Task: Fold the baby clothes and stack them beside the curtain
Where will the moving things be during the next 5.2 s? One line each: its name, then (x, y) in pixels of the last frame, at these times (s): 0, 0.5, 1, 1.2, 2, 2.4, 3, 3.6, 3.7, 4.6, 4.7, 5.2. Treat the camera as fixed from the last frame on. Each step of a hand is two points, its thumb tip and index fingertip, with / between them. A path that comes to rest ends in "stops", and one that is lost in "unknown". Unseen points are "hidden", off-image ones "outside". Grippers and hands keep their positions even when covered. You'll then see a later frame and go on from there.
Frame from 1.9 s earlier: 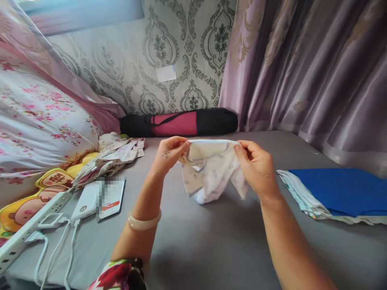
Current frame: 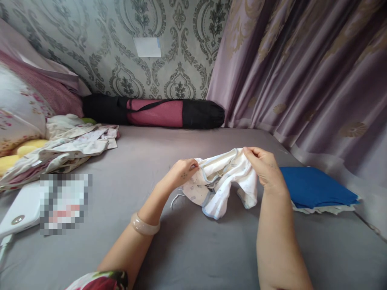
white baby shirt with blue trim: (221, 180) (222, 180) (221, 182) (221, 181) (196, 161) (186, 143) (189, 145) (183, 149) (179, 165) (185, 194) (185, 190) (184, 176)
left hand: (197, 168)/(198, 170) (198, 169)/(198, 169) (199, 167)/(198, 165) (198, 167)/(198, 166) (157, 125)/(159, 121) (147, 118)/(147, 122) (158, 109)/(159, 114) (143, 114)/(149, 117) (130, 118)/(136, 122) (165, 156)/(165, 160) (165, 154)/(165, 157) (169, 146)/(168, 148)
right hand: (242, 148)/(241, 152) (246, 148)/(244, 151) (248, 149)/(247, 152) (246, 148)/(245, 151) (233, 129)/(227, 129) (222, 115)/(217, 117) (219, 113)/(218, 118) (222, 121)/(222, 124) (230, 124)/(229, 127) (201, 159)/(203, 161) (200, 157)/(202, 158) (196, 149)/(193, 146)

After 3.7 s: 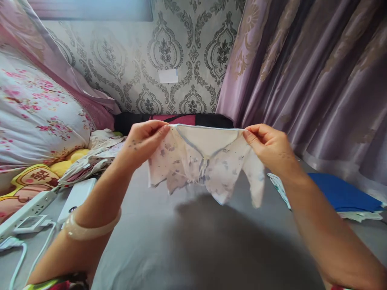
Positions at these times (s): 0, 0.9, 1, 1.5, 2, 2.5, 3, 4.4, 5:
white baby shirt with blue trim: (203, 163) (200, 198) (200, 194) (198, 182) (201, 181) (196, 180) stops
left hand: (173, 128)/(173, 131) (181, 163)/(181, 166) (182, 161)/(181, 164) (184, 154)/(183, 156) (191, 155)/(188, 152) (208, 165)/(210, 160) (205, 164)/(205, 161) (202, 162)/(205, 159) (166, 163)/(164, 164)
right hand: (242, 131)/(241, 134) (214, 165)/(216, 168) (213, 163)/(214, 165) (208, 157)/(205, 154) (212, 151)/(212, 152) (232, 173)/(230, 166) (250, 166)/(248, 164) (220, 163)/(220, 159) (203, 162)/(206, 157)

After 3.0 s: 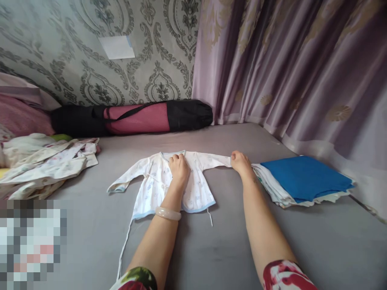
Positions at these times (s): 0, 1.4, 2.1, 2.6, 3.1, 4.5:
left hand: (183, 163)/(183, 158) (179, 162)/(183, 157) (131, 171)/(130, 171) (128, 180)/(120, 182) (124, 176)/(123, 170) (124, 174)/(130, 167)
right hand: (233, 158)/(231, 155) (200, 160)/(201, 154) (179, 162)/(185, 154) (179, 158)/(183, 150) (147, 165)/(152, 157) (146, 166)/(148, 158)

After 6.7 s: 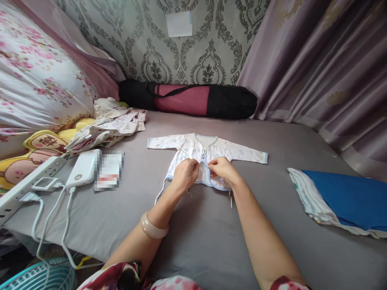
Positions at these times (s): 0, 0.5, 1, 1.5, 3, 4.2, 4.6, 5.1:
left hand: (198, 166)/(199, 168) (202, 172)/(205, 175) (195, 165)/(197, 162) (195, 169)/(198, 158) (196, 167)/(189, 153) (196, 171)/(199, 155) (196, 171)/(199, 162) (195, 173)/(198, 163)
right hand: (209, 168)/(207, 168) (206, 159)/(206, 158) (198, 166)/(196, 167) (225, 171)/(231, 176) (200, 145)/(202, 145) (207, 147)/(204, 147) (205, 147)/(206, 147) (200, 172)/(202, 160)

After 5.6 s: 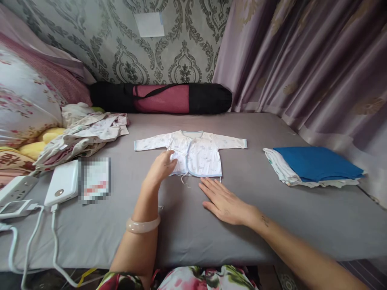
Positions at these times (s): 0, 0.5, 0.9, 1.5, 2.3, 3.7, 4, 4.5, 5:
left hand: (175, 160)/(175, 155) (162, 180)/(158, 179) (145, 168)/(146, 170) (176, 150)/(175, 143) (176, 167)/(166, 172) (191, 159)/(196, 159) (191, 162)/(196, 156) stops
right hand: (204, 202)/(199, 186) (222, 184)/(224, 189) (211, 165)/(211, 170) (209, 169)/(205, 171) (219, 170)/(223, 177) (199, 146)/(198, 152) (199, 140)/(196, 140) (199, 143)/(198, 142) (197, 138)/(195, 140)

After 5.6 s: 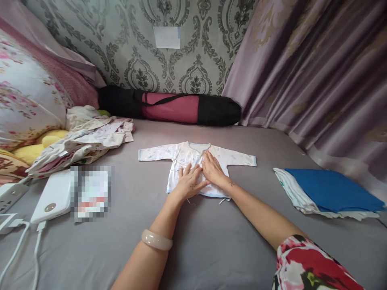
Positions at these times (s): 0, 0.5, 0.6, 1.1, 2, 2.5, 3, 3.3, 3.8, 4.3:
left hand: (208, 183)/(204, 169) (209, 190)/(203, 170) (209, 190)/(203, 170) (206, 192)/(198, 165) (219, 163)/(219, 160) (223, 160)/(221, 152) (227, 162)/(221, 149) (224, 162)/(222, 151) (207, 146)/(209, 150) (201, 154)/(205, 149)
right hand: (203, 161)/(205, 151) (203, 151)/(208, 144) (202, 153)/(206, 146) (197, 174)/(197, 162) (252, 160)/(252, 156) (253, 154)/(252, 156) (252, 149)/(249, 146) (242, 148)/(240, 145) (215, 151)/(209, 146) (229, 152)/(226, 147)

